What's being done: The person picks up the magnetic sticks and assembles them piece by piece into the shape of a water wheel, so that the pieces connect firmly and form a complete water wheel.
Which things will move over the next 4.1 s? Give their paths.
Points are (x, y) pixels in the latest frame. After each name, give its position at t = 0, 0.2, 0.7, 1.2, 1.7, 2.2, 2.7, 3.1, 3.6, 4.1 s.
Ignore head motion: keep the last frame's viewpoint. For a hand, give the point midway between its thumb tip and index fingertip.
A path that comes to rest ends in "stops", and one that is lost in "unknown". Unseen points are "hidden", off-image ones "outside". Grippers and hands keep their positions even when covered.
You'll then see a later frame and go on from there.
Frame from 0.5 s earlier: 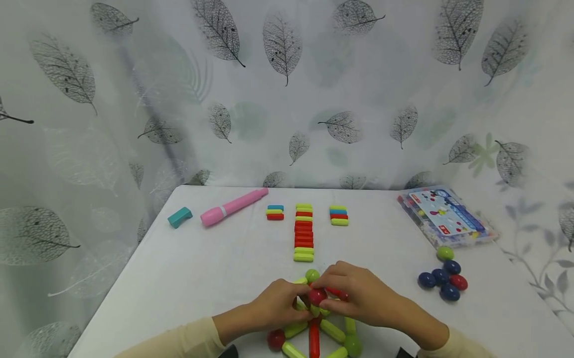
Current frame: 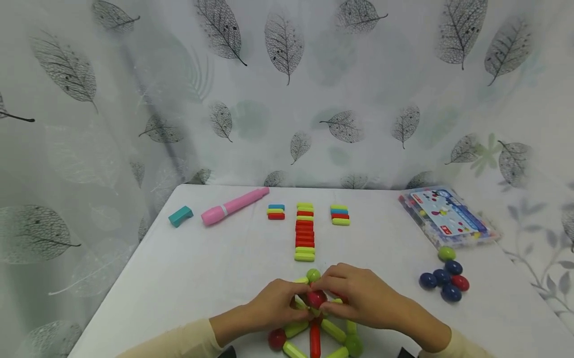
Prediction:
yellow magnetic stick: (341, 222) (341, 222) (338, 222) (338, 225) (324, 238) (315, 268) stops
red magnetic stick: (340, 216) (340, 216) (340, 216) (340, 216) (340, 216) (340, 216) (338, 217) (336, 217) (340, 223) (325, 230)
left hand: (316, 309) (302, 309) (290, 313) stops
right hand: (318, 295) (333, 257) (344, 225) (345, 230) (326, 244) (316, 272) (334, 235) (342, 221) (345, 229) (325, 231)

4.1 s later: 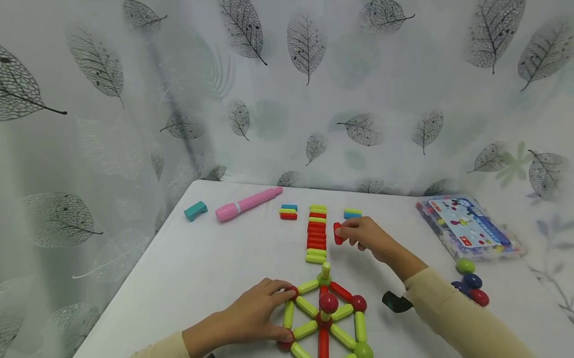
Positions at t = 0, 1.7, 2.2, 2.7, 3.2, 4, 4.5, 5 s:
red magnetic stick: (338, 234) (328, 278) stops
green magnetic ball: (465, 266) (465, 266) (463, 265) (401, 258) (334, 249) (327, 257) stops
left hand: (300, 317) (301, 316) (300, 317) (300, 316) (300, 316) (301, 316) (300, 314) (297, 233)
right hand: (339, 234) (394, 260) (468, 268) unknown

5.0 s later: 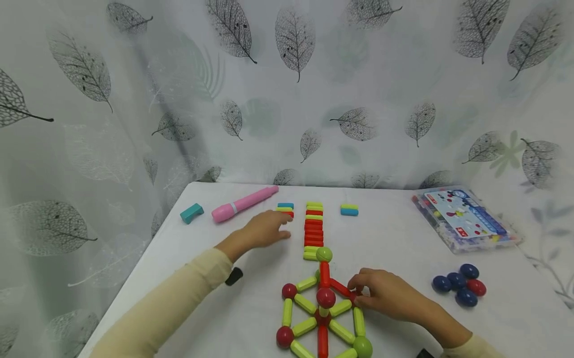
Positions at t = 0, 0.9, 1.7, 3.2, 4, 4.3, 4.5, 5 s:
red magnetic stick: (290, 215) (289, 218) (286, 263) (288, 279) stops
dark blue magnetic ball: (441, 283) (441, 283) (441, 283) (439, 282) (370, 240) (310, 253) (296, 261) (288, 270)
left hand: (293, 232) (288, 220) (290, 270) (290, 291) stops
right hand: (353, 301) (353, 301) (353, 299) (438, 282) (373, 245) (316, 257) (300, 267) (292, 274)

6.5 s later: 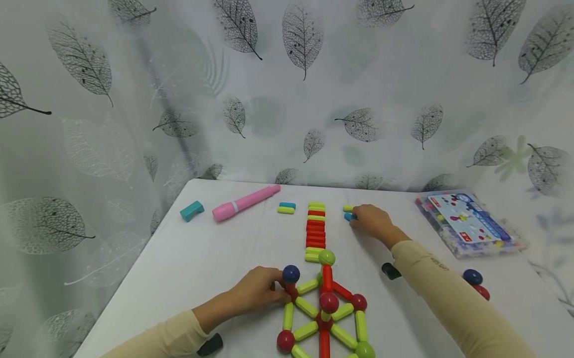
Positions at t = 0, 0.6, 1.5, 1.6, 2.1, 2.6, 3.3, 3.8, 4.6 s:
blue magnetic stick: (350, 217) (330, 221) (302, 280) (305, 283) (305, 285) stops
yellow magnetic stick: (349, 209) (349, 209) (349, 209) (349, 209) (349, 209) (350, 210) (351, 212) (341, 207) (309, 263)
right hand: (356, 223) (334, 228) (307, 290) (307, 292) (306, 287) (338, 221) (360, 215) (345, 211) (313, 269)

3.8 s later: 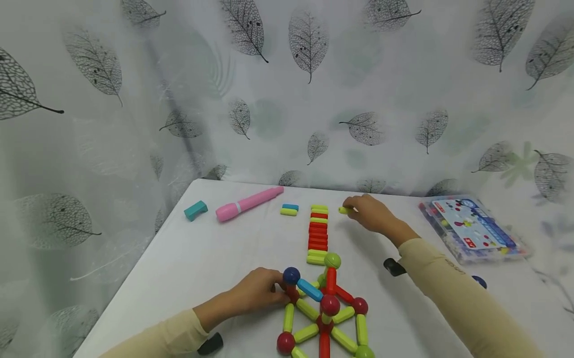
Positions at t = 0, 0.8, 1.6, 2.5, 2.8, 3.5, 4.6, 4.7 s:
yellow magnetic stick: (344, 210) (312, 265) stops
yellow magnetic stick: (289, 212) (289, 212) (289, 212) (289, 212) (289, 212) (285, 212) (320, 218) (333, 232)
right hand: (348, 214) (315, 271) (317, 266) (358, 248) (324, 219) (290, 214) (320, 219) (334, 234)

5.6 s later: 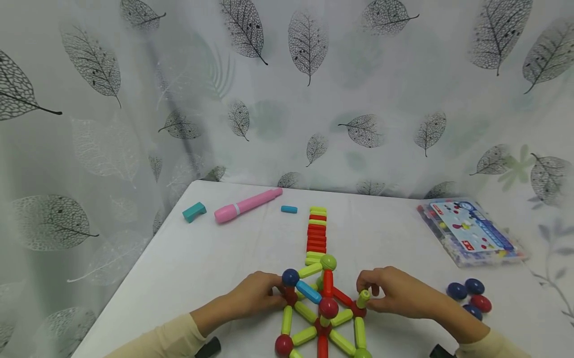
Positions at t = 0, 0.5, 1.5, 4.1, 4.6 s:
blue magnetic stick: (289, 209) (289, 209) (287, 212) (351, 301) (351, 301)
dark blue magnetic ball: (474, 286) (474, 286) (474, 286) (475, 286) (432, 263)
right hand: (363, 302) (341, 225) (292, 213) (471, 283) (430, 263)

